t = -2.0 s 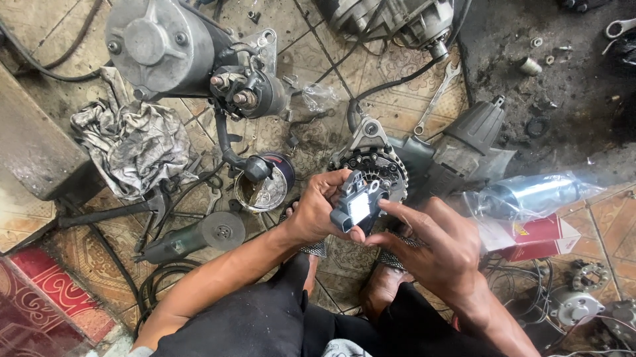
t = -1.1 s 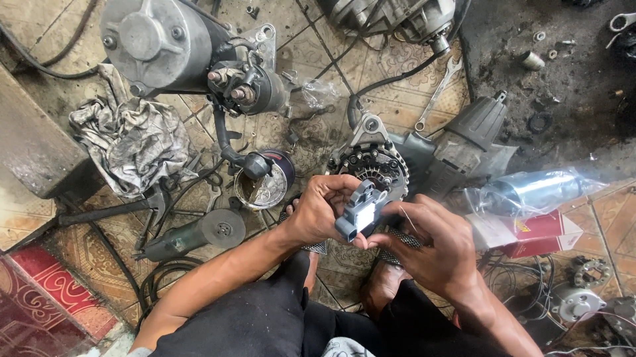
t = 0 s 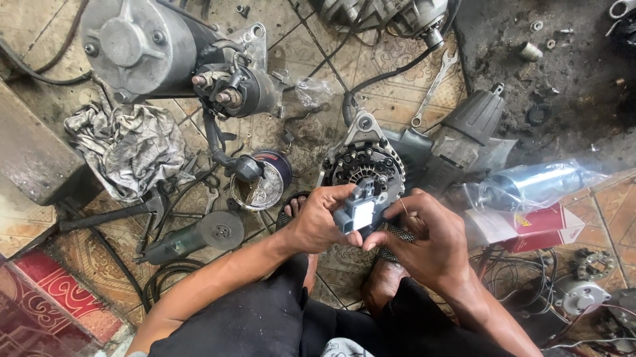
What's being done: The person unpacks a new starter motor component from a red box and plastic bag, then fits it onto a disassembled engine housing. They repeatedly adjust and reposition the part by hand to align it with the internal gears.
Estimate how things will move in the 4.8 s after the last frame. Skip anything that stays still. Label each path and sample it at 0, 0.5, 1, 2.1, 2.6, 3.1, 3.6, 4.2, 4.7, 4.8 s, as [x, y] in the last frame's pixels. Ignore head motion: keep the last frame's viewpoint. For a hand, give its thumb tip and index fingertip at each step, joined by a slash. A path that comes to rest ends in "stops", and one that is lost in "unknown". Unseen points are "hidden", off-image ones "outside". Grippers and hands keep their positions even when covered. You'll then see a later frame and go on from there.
grey and black voltage regulator: [359, 210] [359, 210] [351, 223] [357, 228] [356, 228] [356, 230] [358, 231] [359, 226] stops
thin metal wire pin: [404, 209] [400, 217] [396, 226] [388, 221] [385, 219] [386, 218] [387, 221] hidden hidden hidden
left hand: [366, 243]/[369, 207] [368, 249]/[377, 202] [349, 265]/[366, 213] [362, 270]/[364, 212] [365, 269]/[361, 212] [367, 267]/[354, 216] [369, 268]/[352, 216] [371, 262]/[356, 206] [367, 261]/[358, 210] [365, 267]/[360, 212]
right hand: [360, 233]/[380, 211] [378, 234]/[416, 198] [407, 248]/[406, 231] [398, 232]/[399, 222] [406, 227]/[401, 222] [399, 225]/[396, 219] [393, 226]/[394, 220] [391, 227]/[389, 215] [397, 228]/[383, 206] [394, 226]/[387, 208]

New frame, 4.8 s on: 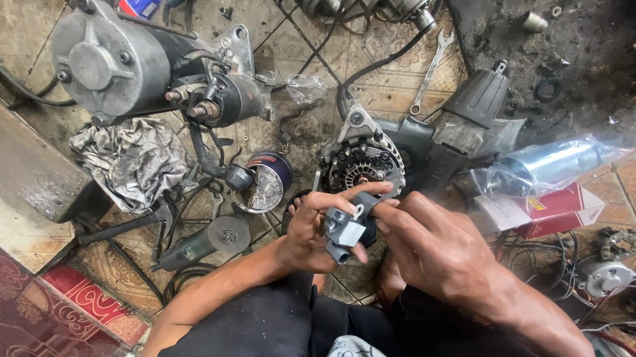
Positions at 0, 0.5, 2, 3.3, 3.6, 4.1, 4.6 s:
grey and black voltage regulator: [349, 226] [347, 224] [360, 196] [370, 200] [377, 198] [366, 196] [367, 196]
open alternator housing: [362, 159] [362, 159] [362, 159] [353, 151] stops
left hand: [361, 267]/[347, 214] [360, 264]/[344, 212] [380, 229]/[357, 174] [391, 248]/[360, 177] [381, 232]/[363, 169] [383, 222]/[371, 168] [385, 224]/[372, 166]
right hand: [385, 226]/[375, 208] [389, 219]/[379, 203] [389, 196]/[393, 182] [394, 194]/[391, 188] [400, 192]/[395, 185] [387, 192]/[379, 184] [382, 193]/[375, 182]

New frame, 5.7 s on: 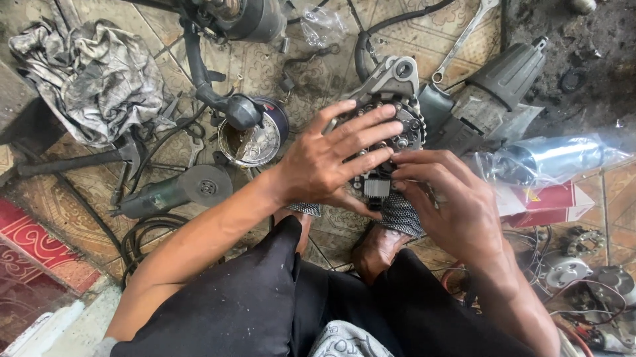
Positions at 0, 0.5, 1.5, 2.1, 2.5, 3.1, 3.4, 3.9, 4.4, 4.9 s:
grey and black voltage regulator: [378, 181] [379, 195] [399, 178] [430, 182] [503, 186] [527, 185] [514, 173] [518, 212] [474, 275] [400, 213]
open alternator housing: [384, 117] [378, 120] [380, 125] [389, 140] [400, 138] [411, 139] [412, 122] [370, 148] [383, 171] [413, 176]
thin metal wire pin: hidden hidden [430, 166] [458, 176] [544, 175] [566, 171] [552, 160] [561, 205] [500, 205] [445, 204]
left hand: [383, 218]/[398, 151] [389, 237]/[397, 164] [350, 164]/[355, 87] [356, 185]/[341, 128] [382, 192]/[388, 103] [344, 149]/[399, 124] [351, 168]/[391, 115] [315, 183]/[356, 124] [335, 191]/[380, 134] [369, 242]/[411, 171]
right hand: [400, 184]/[400, 174] [400, 203]/[400, 191] [421, 182]/[427, 175] [459, 184]/[468, 180] [545, 191]/[555, 179] [568, 187]/[571, 178] [555, 172]/[561, 165] [565, 221]/[566, 212] [511, 285]/[516, 280] [427, 224]/[434, 217]

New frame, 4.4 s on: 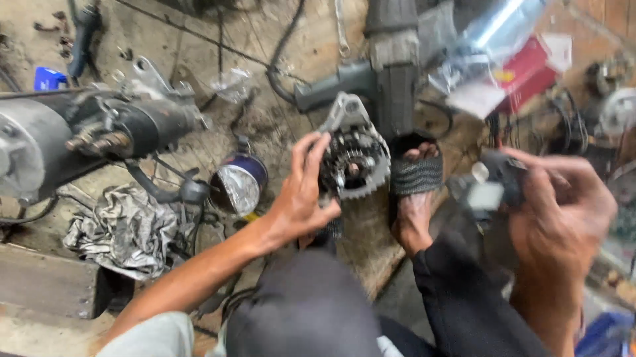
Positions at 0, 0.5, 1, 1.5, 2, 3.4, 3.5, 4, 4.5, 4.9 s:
grey and black voltage regulator: [491, 186] [386, 179] [366, 185] [365, 183] [366, 182] [363, 185] [362, 185] [359, 185] stops
open alternator housing: [351, 156] [365, 145] [350, 137] [353, 136] [355, 137] [355, 139] [354, 139] [352, 138] [349, 138] [347, 139]
thin metal wire pin: [466, 112] [420, 145] [381, 174] [377, 170] [375, 168] [369, 169] [369, 169] hidden hidden hidden
left hand: [331, 195]/[326, 131] [383, 219]/[359, 145] [373, 206]/[363, 157] [375, 198]/[363, 156] [382, 205]/[369, 155] [380, 208]/[367, 158] [380, 208]/[367, 158] [375, 200]/[364, 156] [382, 202]/[363, 153] [379, 206]/[362, 154]
right hand: [531, 172]/[532, 165] [415, 172]/[417, 163] [393, 184]/[392, 174] [390, 178]/[389, 172] [385, 176]/[385, 168] [383, 175]/[381, 165] [383, 174]/[381, 165] [375, 170]/[363, 160] [387, 171]/[362, 158] [389, 169]/[362, 162]

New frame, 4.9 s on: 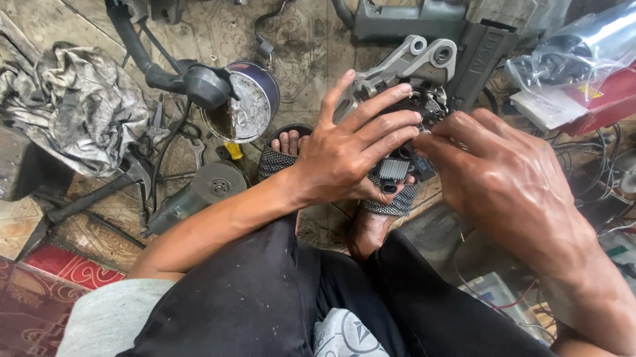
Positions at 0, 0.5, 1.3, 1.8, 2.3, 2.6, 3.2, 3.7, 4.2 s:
open alternator housing: [408, 100] [407, 102] [401, 103] stops
left hand: [409, 194]/[421, 127] [399, 202]/[420, 127] [384, 201]/[417, 130] [384, 201]/[413, 131] [388, 201]/[413, 131] [394, 195]/[412, 130] [400, 175]/[412, 130] [398, 164]/[412, 129] [393, 150]/[411, 128]
right hand: [447, 158]/[420, 137] [442, 161]/[418, 141] [432, 158]/[415, 147] [429, 158]/[411, 150] [432, 158]/[418, 153] [433, 162]/[416, 152] [433, 158]/[416, 151] [437, 165]/[412, 149] [433, 164]/[409, 149]

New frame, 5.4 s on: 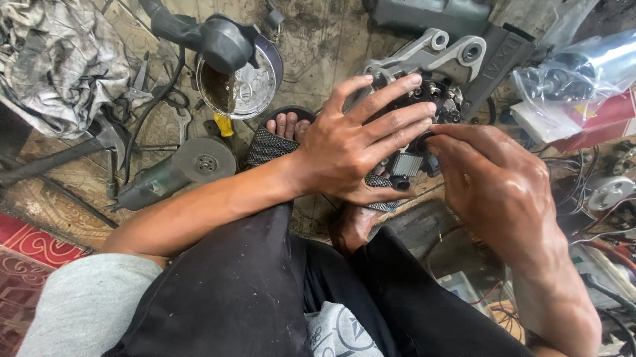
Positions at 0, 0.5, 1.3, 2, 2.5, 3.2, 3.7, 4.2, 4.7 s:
left hand: [419, 192]/[432, 118] [415, 188]/[436, 124] [425, 188]/[436, 122] [421, 180]/[430, 124] [421, 181]/[427, 123] [422, 186]/[427, 122] [421, 184]/[427, 121] [421, 194]/[430, 121] [426, 186]/[431, 119]
right hand: [444, 147]/[433, 138] [442, 146]/[438, 134] [450, 143]/[446, 134] [451, 136]/[449, 137] [445, 140]/[440, 137] [443, 140]/[437, 135] [436, 144]/[432, 135] [440, 142]/[436, 133] [444, 144]/[434, 129]

